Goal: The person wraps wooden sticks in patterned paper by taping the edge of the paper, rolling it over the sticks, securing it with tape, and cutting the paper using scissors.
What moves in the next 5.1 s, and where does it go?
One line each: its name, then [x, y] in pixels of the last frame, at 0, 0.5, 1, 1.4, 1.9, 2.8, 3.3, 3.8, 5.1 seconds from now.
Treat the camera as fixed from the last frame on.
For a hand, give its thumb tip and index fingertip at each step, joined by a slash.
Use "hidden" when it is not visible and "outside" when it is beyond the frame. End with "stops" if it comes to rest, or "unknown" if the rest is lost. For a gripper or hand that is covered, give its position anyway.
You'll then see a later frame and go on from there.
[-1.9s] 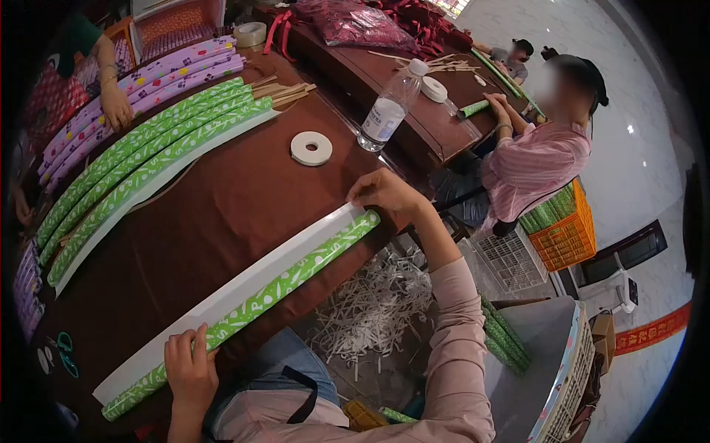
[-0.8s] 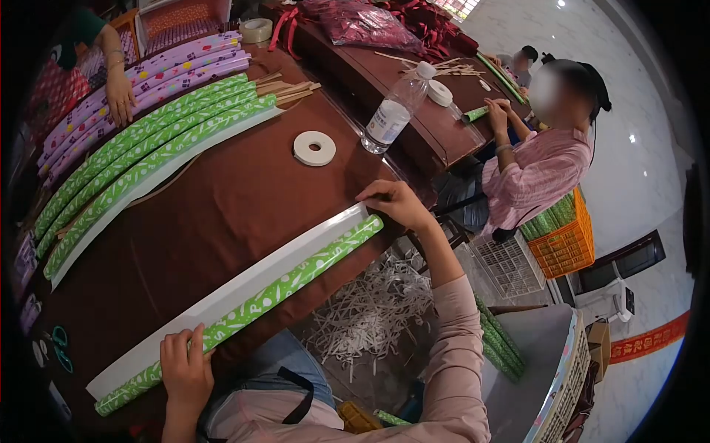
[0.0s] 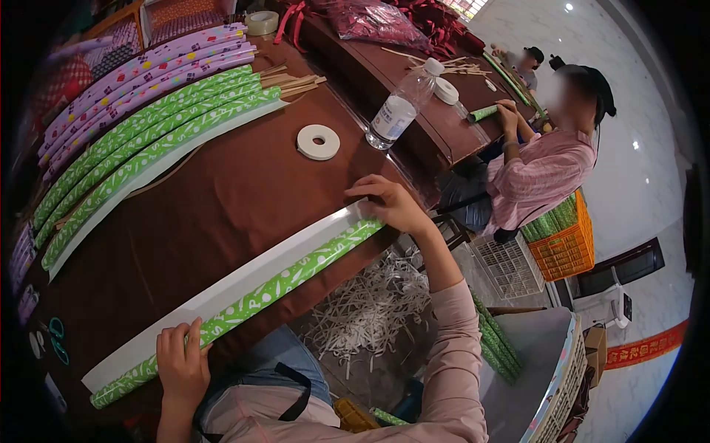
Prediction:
green patterned paper roll: [255, 299] [252, 300] [254, 299] [254, 300] [255, 298] [176, 340] [172, 337] [158, 335] [165, 333]
long thin flat wooden stick: [166, 176] [166, 176] [166, 176] [166, 176] [166, 176] [166, 176] [166, 176] [166, 176] [133, 91]
left hand: [203, 348]/[196, 321] [204, 349]/[196, 320] [205, 349]/[197, 321] [204, 347]/[195, 320] [204, 348]/[196, 321] [201, 352]/[189, 328] [114, 391]/[101, 371] [117, 382]/[100, 358] [113, 384]/[102, 363]
right hand: [362, 204]/[351, 190] [359, 214]/[348, 209] [363, 200]/[347, 193] [371, 214]/[347, 206] [388, 194]/[372, 181] [230, 329]/[211, 311] [224, 320]/[213, 301] [104, 284]/[94, 259] [68, 126]/[68, 125]

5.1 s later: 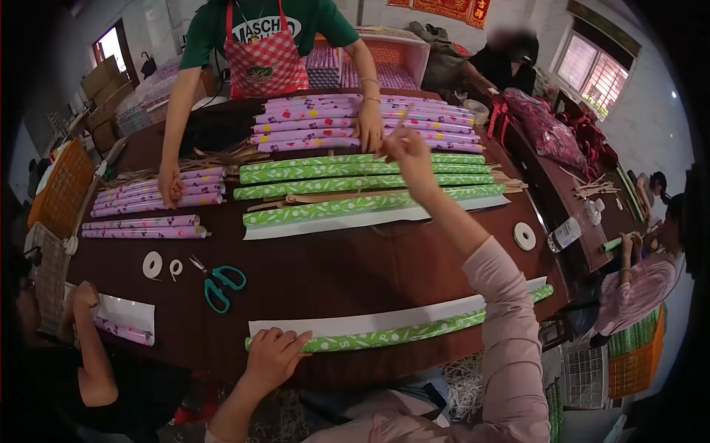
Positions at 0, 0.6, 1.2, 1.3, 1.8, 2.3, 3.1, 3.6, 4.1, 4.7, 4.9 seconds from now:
green patterned paper roll: [419, 330] [423, 326] [379, 339] [366, 334] [349, 336] [340, 335] [337, 336] [338, 340] [330, 342] [375, 337] [385, 337]
long thin flat wooden stick: [397, 133] [636, 123] [457, 357] [416, 380] [392, 368] [397, 364] [400, 363] [402, 365] [399, 368] [395, 336] [396, 331]
left hand: [300, 355]/[310, 335] [307, 354]/[308, 330] [304, 359]/[302, 339] [298, 354]/[297, 338] [302, 358]/[287, 341] [303, 355]/[281, 341] [305, 357]/[276, 346] stops
right hand: [388, 140]/[387, 139] [671, 149]/[669, 146] [381, 372]/[371, 365] [324, 369]/[320, 365] [276, 335]/[276, 330] [277, 336]/[277, 330] [280, 335]/[280, 331] [281, 335]/[280, 329] [284, 335]/[279, 325] [415, 315]/[419, 296] [411, 314]/[417, 297]

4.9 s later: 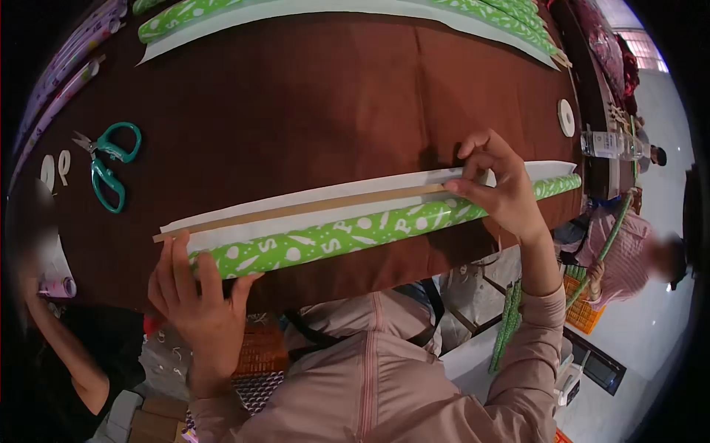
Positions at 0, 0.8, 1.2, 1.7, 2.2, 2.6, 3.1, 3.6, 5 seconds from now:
green patterned paper roll: [397, 221] [405, 219] [387, 222] [404, 215] [454, 205] [469, 205] stops
long thin flat wooden stick: [394, 194] [399, 185] [380, 189] [394, 187] [453, 180] [495, 187] [499, 180] [497, 180] [463, 181]
left hand: [253, 271]/[203, 257] [252, 271]/[201, 246] [313, 255]/[268, 217] [447, 227]/[417, 192] [436, 223]/[422, 185] [409, 230]/[402, 189] [397, 229]/[389, 190] [393, 228]/[384, 191] [395, 218]/[371, 190]
right hand: [448, 186]/[462, 159] [438, 182]/[452, 158] [439, 182]/[454, 156] [440, 181]/[455, 158] [562, 201]/[564, 178] [594, 201]/[595, 195] [573, 177]/[572, 173] [569, 174]/[567, 174] [580, 168]/[584, 162]

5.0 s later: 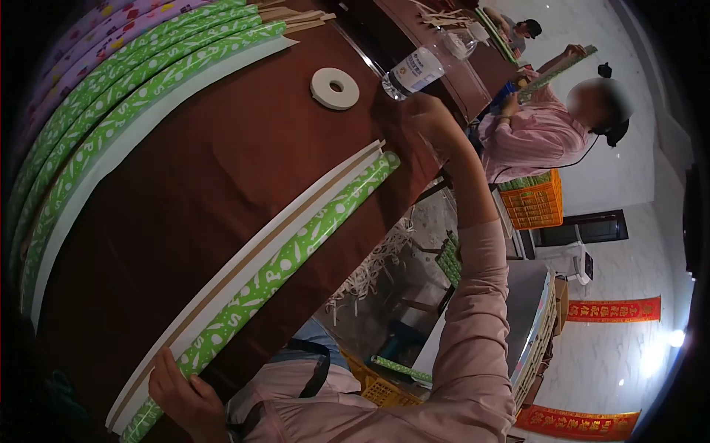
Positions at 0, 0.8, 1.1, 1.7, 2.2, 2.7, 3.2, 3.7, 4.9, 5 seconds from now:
green patterned paper roll: [255, 290] [192, 369] [194, 378] [212, 382] [220, 351] [228, 353] [228, 341] [227, 336] [209, 356] [208, 355]
long thin flat wooden stick: [236, 272] [170, 353] [184, 369] [402, 260] [399, 215] [404, 216] [403, 201] [396, 206] [389, 231] [389, 226]
left hand: [178, 367]/[160, 350] [202, 383]/[171, 373] [208, 388]/[185, 386] [203, 414]/[175, 403] [182, 401]/[169, 371] [182, 399]/[168, 372] [172, 401]/[162, 368] [166, 401]/[163, 376] [190, 400]/[149, 374] [195, 384]/[156, 356]
right hand: [396, 124]/[401, 111] [212, 330]/[204, 322] [216, 351]/[214, 341] [241, 379]/[216, 374] [254, 390]/[244, 382] [385, 210]/[371, 217] [388, 190]/[385, 196] [381, 201]/[379, 204] [290, 291]/[242, 309] [289, 291]/[241, 315]

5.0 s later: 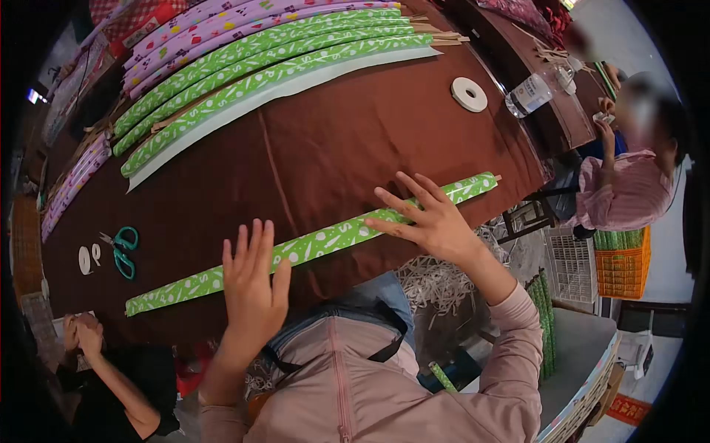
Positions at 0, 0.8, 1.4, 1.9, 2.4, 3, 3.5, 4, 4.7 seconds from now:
green patterned paper roll: [318, 243] [362, 232] [370, 225] [331, 239] [280, 254] [239, 275] [222, 284] [216, 285] [214, 287]
long thin flat wooden stick: [498, 177] [507, 182] [504, 178] [504, 180] [125, 315] [128, 320] [123, 323] [126, 322] [129, 320]
left hand: [290, 264]/[271, 224] [334, 236]/[320, 197] [332, 231]/[318, 191] [335, 236]/[317, 195] [271, 283]/[260, 251] [201, 305]/[192, 283] [144, 328]/[141, 313] [137, 331]/[135, 321] [131, 320]/[139, 320]
right hand: [407, 224]/[366, 219] [378, 285]/[375, 217] [451, 238]/[473, 180] [385, 211]/[397, 171] [380, 197]/[384, 177] [319, 252]/[286, 243] [315, 256]/[279, 246] [321, 256]/[279, 245] [319, 252]/[289, 242]

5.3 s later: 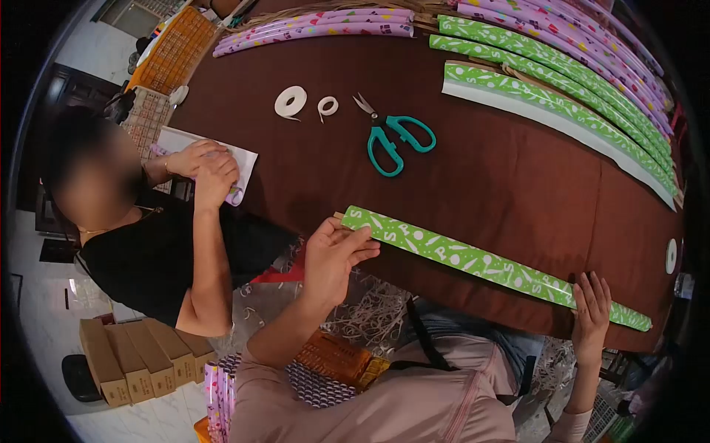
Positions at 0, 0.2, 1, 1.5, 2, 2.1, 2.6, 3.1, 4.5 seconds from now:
green patterned paper roll: [517, 276] [517, 277] [528, 280] [533, 284] [533, 281] [533, 278] [547, 284] [533, 278] [535, 276]
long thin flat wooden stick: [338, 215] [339, 217] [343, 219] [350, 223] [354, 221] [355, 218] [372, 226] [351, 217] [360, 214]
left hand: [362, 228]/[357, 223] [363, 229]/[354, 225] [354, 223]/[335, 209] [353, 225]/[327, 205] [356, 222]/[327, 201] [354, 222]/[323, 202] [461, 249]/[465, 214] unknown
right hand: [578, 305]/[575, 282] [579, 305]/[576, 282] [579, 308]/[576, 284] [579, 310]/[579, 285] [578, 308]/[578, 283] [577, 306]/[577, 282] [575, 308]/[576, 283] [574, 307]/[578, 279] [525, 302]/[515, 276]

